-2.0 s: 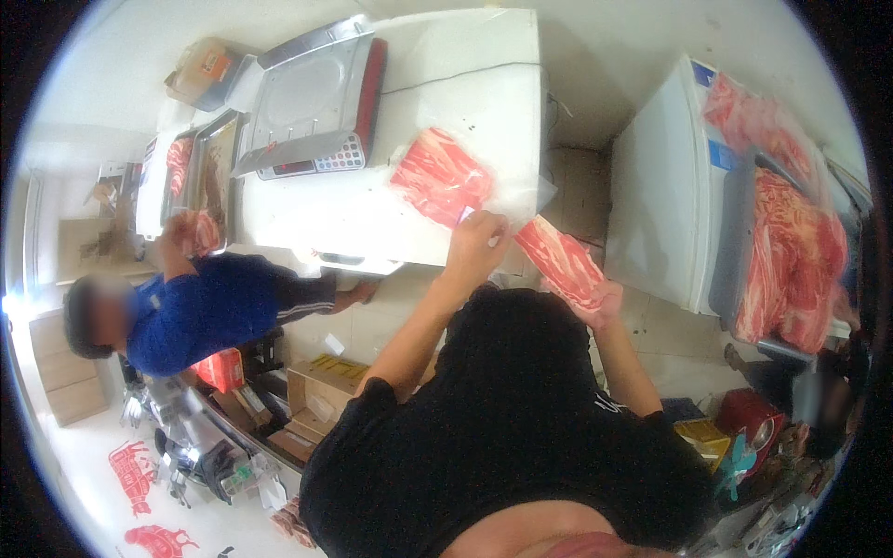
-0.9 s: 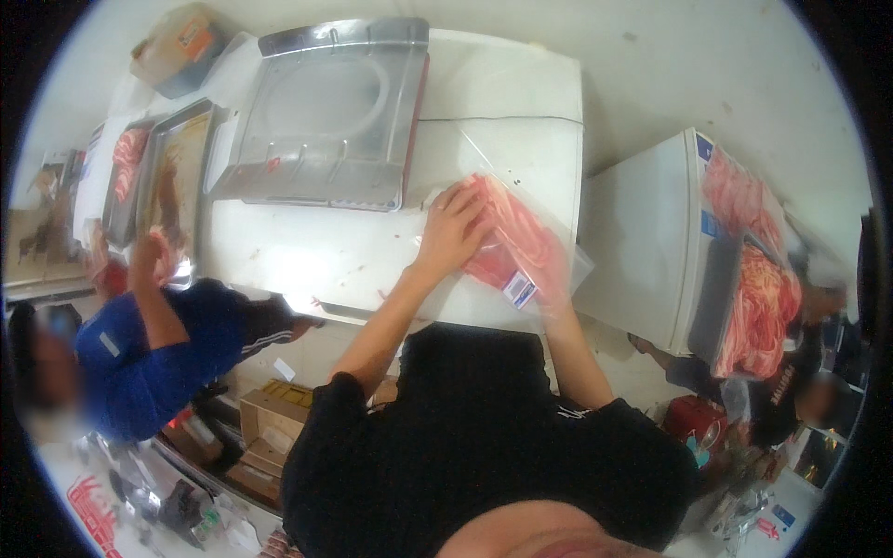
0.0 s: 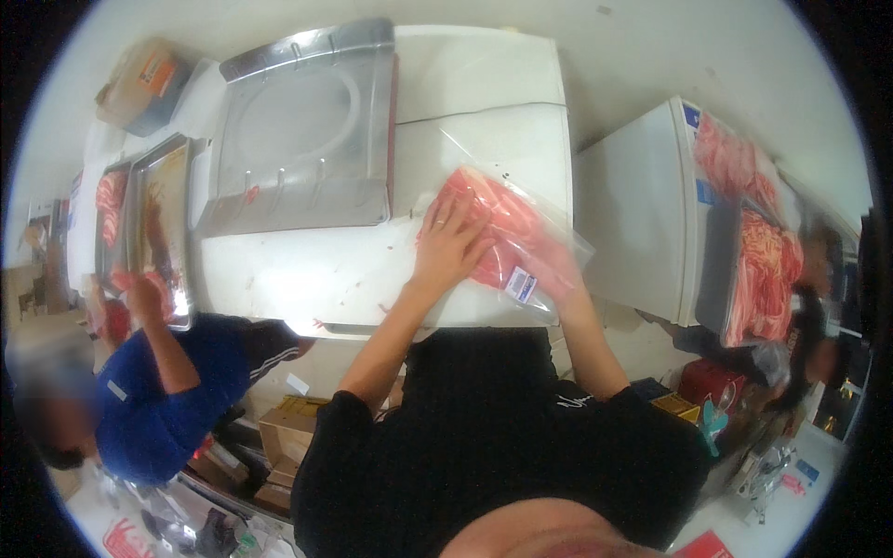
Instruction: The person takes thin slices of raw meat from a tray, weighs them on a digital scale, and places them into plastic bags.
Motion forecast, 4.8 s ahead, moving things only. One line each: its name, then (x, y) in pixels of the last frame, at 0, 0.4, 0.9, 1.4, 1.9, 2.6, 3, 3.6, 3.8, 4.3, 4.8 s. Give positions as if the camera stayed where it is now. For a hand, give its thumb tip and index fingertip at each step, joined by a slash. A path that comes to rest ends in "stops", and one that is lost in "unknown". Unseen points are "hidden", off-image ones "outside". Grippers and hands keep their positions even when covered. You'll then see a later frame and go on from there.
thin marbled raw meat slice: hidden hidden hidden hidden hidden hidden hidden (745, 294) (742, 290) (767, 287) (791, 305)
left hand: (489, 240)/(489, 212) (483, 244)/(494, 219) (486, 247)/(508, 231) (487, 241)/(508, 228) (450, 302)/(454, 290) (514, 303)/(514, 315) (501, 305)/(501, 315) (590, 265)/(579, 273) (633, 279)/(620, 280) (650, 303)/(641, 307) (752, 323)/(758, 305)
right hand: (535, 223)/(515, 201) (544, 219)/(522, 205) (555, 250)/(555, 221) (553, 254)/(547, 235) (574, 269)/(563, 263) (579, 251)/(573, 234) (607, 279)/(602, 263) (744, 299)/(753, 279) (743, 309)/(752, 287) (772, 304)/(775, 291) (797, 317)/(803, 300)

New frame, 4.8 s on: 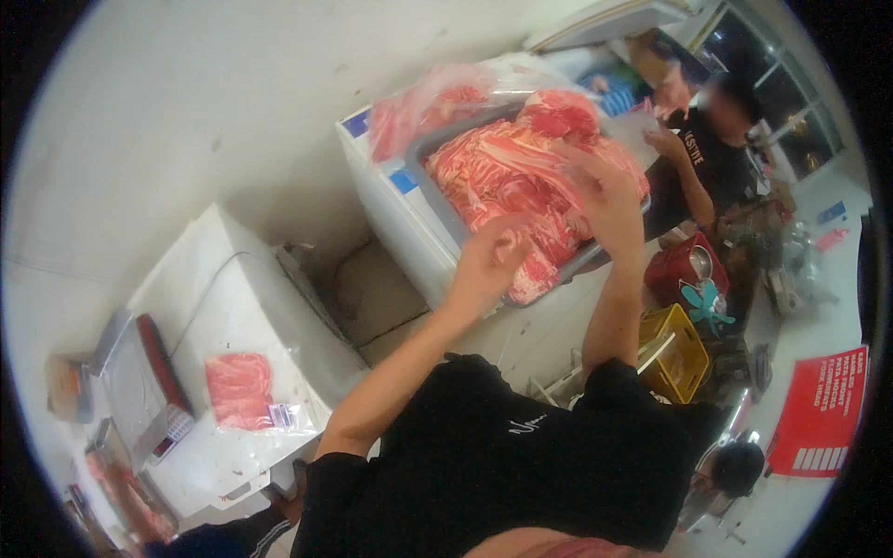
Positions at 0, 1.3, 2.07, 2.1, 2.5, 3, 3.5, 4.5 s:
thin marbled raw meat slice: (550, 173) (306, 381) (272, 367) (272, 367) (284, 369) (303, 350) (312, 350) (349, 351)
left hand: (529, 248)/(524, 219) (282, 403)/(274, 384) (266, 397)/(265, 370) (267, 397)/(266, 369) (272, 403)/(268, 375) (287, 384)/(285, 360) (284, 385)/(263, 366) (314, 368)/(292, 360)
right hand: (577, 173)/(563, 146) (306, 331)/(284, 366) (307, 345)/(295, 355) (307, 345)/(295, 354) (315, 334)/(301, 334) (338, 323)/(326, 319) (349, 296)/(328, 304) (351, 306)/(318, 327)

